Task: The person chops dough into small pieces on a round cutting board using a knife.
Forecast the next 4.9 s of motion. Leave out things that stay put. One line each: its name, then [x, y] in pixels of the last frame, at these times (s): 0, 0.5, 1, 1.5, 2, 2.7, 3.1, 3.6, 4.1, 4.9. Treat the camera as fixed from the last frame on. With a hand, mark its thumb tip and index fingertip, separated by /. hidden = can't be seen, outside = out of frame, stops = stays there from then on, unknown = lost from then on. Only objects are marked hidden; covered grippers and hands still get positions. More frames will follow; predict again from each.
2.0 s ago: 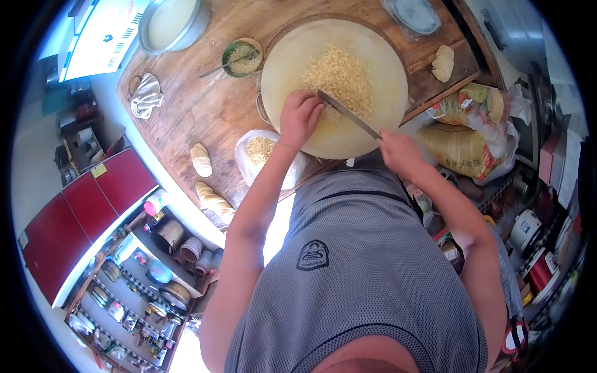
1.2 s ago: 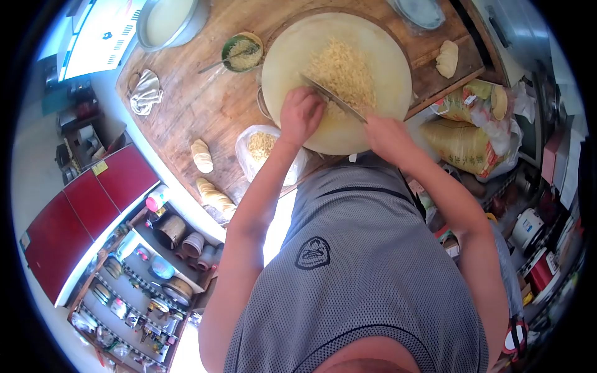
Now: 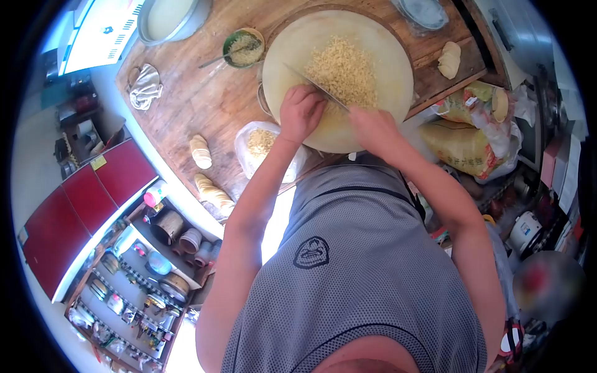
steel cleaver with black handle: [321, 90] [341, 96] [346, 90] [341, 89] [338, 90] [342, 96] [335, 92] [345, 100] [348, 104] [317, 80]
left hand: [322, 103]/[321, 98] [311, 95]/[301, 80] [352, 117]/[323, 89] [342, 102]/[318, 83] [343, 110]/[334, 99] [337, 107]/[334, 103] stops
right hand: [355, 119]/[356, 117] [369, 121]/[375, 120] [373, 115]/[378, 115] [374, 114]/[376, 112] [374, 119]/[376, 116] [374, 121]/[379, 120] [369, 120]/[373, 117] [375, 129]/[377, 128] [381, 132]/[383, 131] [352, 109]/[352, 106]

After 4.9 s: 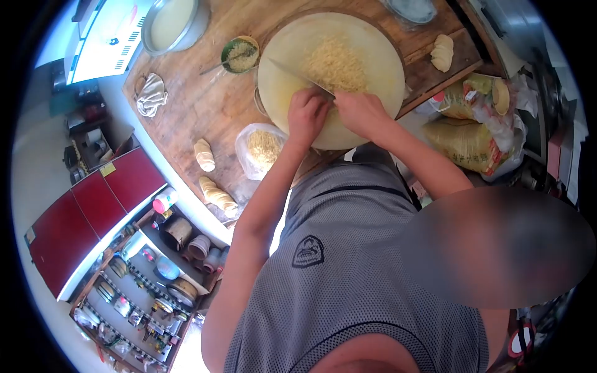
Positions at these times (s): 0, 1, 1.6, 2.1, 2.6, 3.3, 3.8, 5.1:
steel cleaver with black handle: [308, 79] [322, 92] [333, 100] [346, 105] [341, 104] [326, 97] [343, 108] [343, 110]
right hand: [342, 105]/[343, 102] [354, 114]/[356, 113] [366, 125]/[369, 125] [381, 133]/[383, 132] [373, 130]/[376, 129] [356, 122]/[359, 121] [379, 137]/[382, 135] [377, 139]/[382, 138]

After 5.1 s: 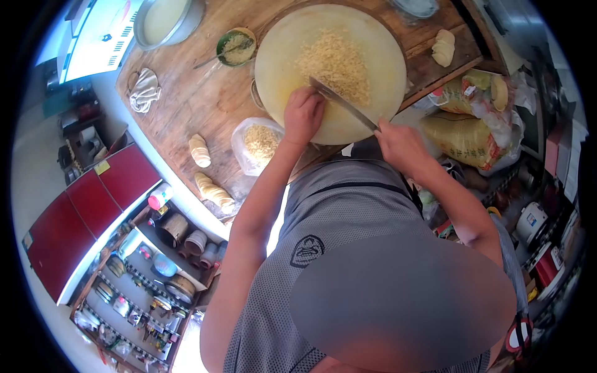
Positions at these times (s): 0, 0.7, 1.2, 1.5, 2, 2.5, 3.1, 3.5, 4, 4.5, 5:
steel cleaver with black handle: [344, 104] [337, 96] [335, 69] [346, 68] [353, 69] [331, 82] [329, 79] [351, 82] [359, 87] [345, 111] [329, 98]
left hand: [323, 102]/[321, 99] [322, 103]/[321, 100] [321, 106]/[320, 99] [347, 125]/[347, 118] [325, 108]/[310, 97] [310, 99]/[303, 96] [323, 98]/[319, 95] [291, 95]/[290, 91] [301, 97]/[299, 91] [321, 104]/[320, 101] [322, 107]/[321, 102]
right hand: [378, 134]/[383, 133] [367, 122]/[373, 123] [361, 103]/[369, 106] [368, 105]/[374, 107] [360, 102]/[359, 109] [347, 113]/[347, 119] [344, 114]/[342, 120] [367, 115]/[367, 122] [376, 124]/[378, 128] [377, 138]/[381, 137] [365, 123]/[366, 121]

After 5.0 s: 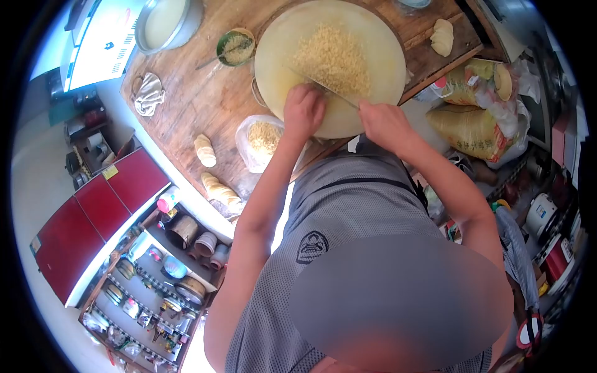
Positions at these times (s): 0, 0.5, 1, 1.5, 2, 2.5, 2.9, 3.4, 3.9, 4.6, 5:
steel cleaver with black handle: [328, 90] [348, 99] [342, 99] [332, 94] [342, 100] [337, 99] [331, 97] [325, 89] [331, 95] [343, 101] [333, 100]
left hand: [322, 100]/[321, 95] [323, 98]/[321, 94] [321, 97]/[320, 94] [322, 97]/[321, 94] [319, 101]/[318, 96] [318, 100]/[319, 97] [318, 101]/[319, 97] [309, 99]/[306, 92] [319, 103]/[319, 99] stops
right hand: [366, 114]/[367, 112] [387, 126]/[387, 124] [376, 124]/[380, 123] [367, 118]/[367, 116] [379, 127]/[383, 127] [373, 125]/[374, 123] [366, 123]/[368, 122] [358, 111]/[365, 112] [367, 120]/[369, 119] [381, 129]/[381, 127] [371, 124]/[372, 123]

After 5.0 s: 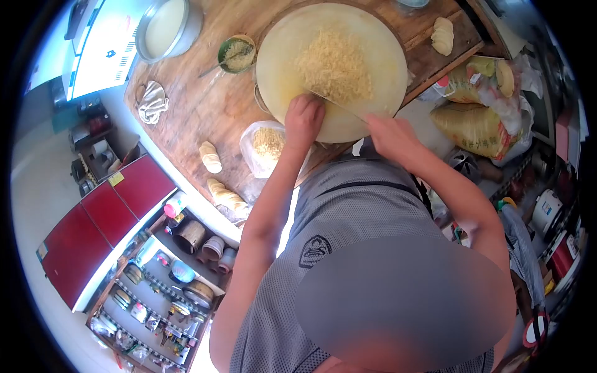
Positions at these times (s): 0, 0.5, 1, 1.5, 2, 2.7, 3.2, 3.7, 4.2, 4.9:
right hand: [373, 128]/[375, 127] [369, 128]/[369, 126] [382, 136]/[384, 136] [381, 133]/[382, 131] [380, 134]/[380, 132] [383, 135]/[385, 133] [368, 132]/[369, 131] [371, 135]/[371, 133] [366, 131]/[365, 129] [383, 138]/[383, 137]

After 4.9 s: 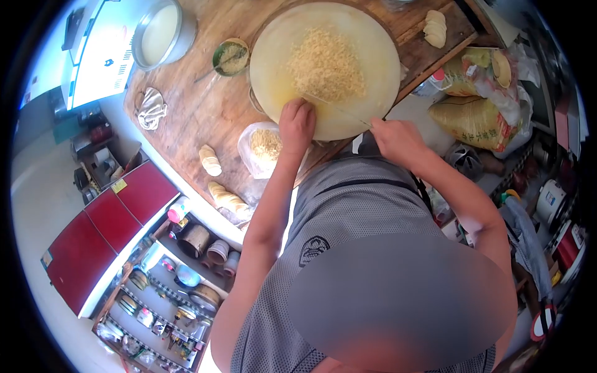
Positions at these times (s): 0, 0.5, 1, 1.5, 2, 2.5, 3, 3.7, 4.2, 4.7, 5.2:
steel cleaver with black handle: [338, 108] [337, 109] [339, 112] [337, 112] [332, 115] [332, 115] [329, 114] [329, 113] [334, 118] [329, 117] [327, 116]
right hand: [377, 133]/[378, 132] [378, 133]/[378, 130] [380, 135]/[380, 132] [376, 133]/[378, 131] [371, 137]/[373, 136] [372, 136]/[372, 134] [369, 136]/[370, 135] [368, 136]/[366, 135] [373, 140]/[375, 139] [370, 139]/[371, 138] [362, 140]/[367, 138]

